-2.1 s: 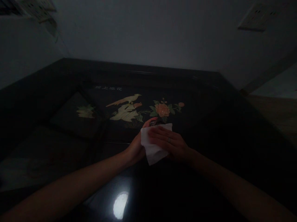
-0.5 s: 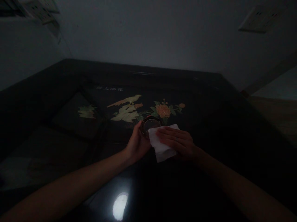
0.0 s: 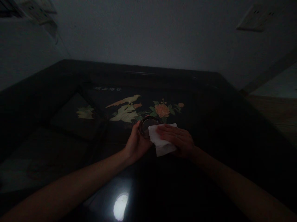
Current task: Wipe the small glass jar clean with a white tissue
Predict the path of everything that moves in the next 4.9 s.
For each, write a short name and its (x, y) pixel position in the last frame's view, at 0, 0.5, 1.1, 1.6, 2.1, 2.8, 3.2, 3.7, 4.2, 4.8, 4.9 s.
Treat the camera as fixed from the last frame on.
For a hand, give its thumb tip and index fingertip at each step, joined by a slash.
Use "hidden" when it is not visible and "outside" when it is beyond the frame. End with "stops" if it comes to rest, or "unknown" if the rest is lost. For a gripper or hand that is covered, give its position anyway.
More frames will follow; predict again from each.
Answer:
white tissue: (162, 139) (162, 136) (162, 136) (157, 139) (162, 142) (156, 146) (161, 137) (157, 143) (156, 145) stops
left hand: (142, 121)/(151, 118) (144, 122)/(152, 119) (144, 123)/(152, 119) (149, 124)/(156, 120) (146, 123)/(154, 119) (147, 123)/(154, 120) (146, 122)/(153, 119) (148, 123)/(156, 121) (147, 122)/(157, 121) (147, 122)/(153, 119) (146, 122)/(153, 119)
right hand: (165, 154)/(156, 140) (166, 148)/(158, 134) (168, 147)/(158, 134) (162, 151)/(150, 136) (165, 153)/(157, 141) (162, 158)/(151, 146) (165, 148)/(157, 135) (162, 154)/(152, 142) (162, 157)/(152, 146) stops

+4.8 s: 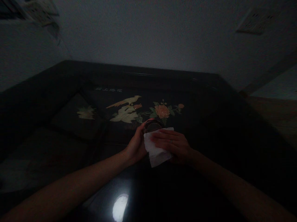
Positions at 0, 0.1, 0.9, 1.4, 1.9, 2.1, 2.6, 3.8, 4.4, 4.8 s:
small glass jar: (154, 129) (154, 130) (151, 132) (155, 129) (153, 131) (153, 130) (154, 131) (170, 137) (192, 105) (190, 110)
white tissue: (158, 146) (158, 146) (162, 137) (153, 147) (159, 135) (165, 135) (187, 121) (196, 136) (193, 139) (193, 138)
left hand: (147, 123)/(153, 120) (146, 123)/(153, 119) (147, 124)/(154, 120) (148, 125)/(156, 123) (148, 124)/(154, 120) (146, 123)/(153, 120) (145, 123)/(153, 120) (166, 130)/(167, 118) (200, 108)/(193, 97) (194, 118)/(191, 98)
right hand: (162, 158)/(153, 147) (163, 158)/(153, 146) (167, 147)/(158, 135) (159, 159)/(149, 148) (165, 145)/(155, 132) (171, 141)/(161, 130) (197, 118)/(190, 119) (204, 132)/(199, 123) (201, 133)/(198, 123) (201, 132)/(199, 123)

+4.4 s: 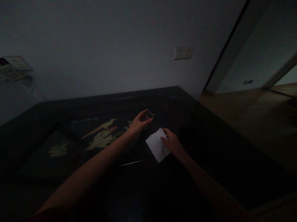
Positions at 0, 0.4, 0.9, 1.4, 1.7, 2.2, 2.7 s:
small glass jar: (148, 118) (151, 121) stops
left hand: (152, 119)/(149, 111) (156, 127)/(150, 112) (156, 129)/(150, 113) (157, 130)/(152, 116) (156, 130)/(152, 115) (152, 153)/(157, 142) (151, 153)/(156, 144)
right hand: (163, 138)/(160, 131) (163, 137)/(162, 130) (164, 135)/(163, 128) stops

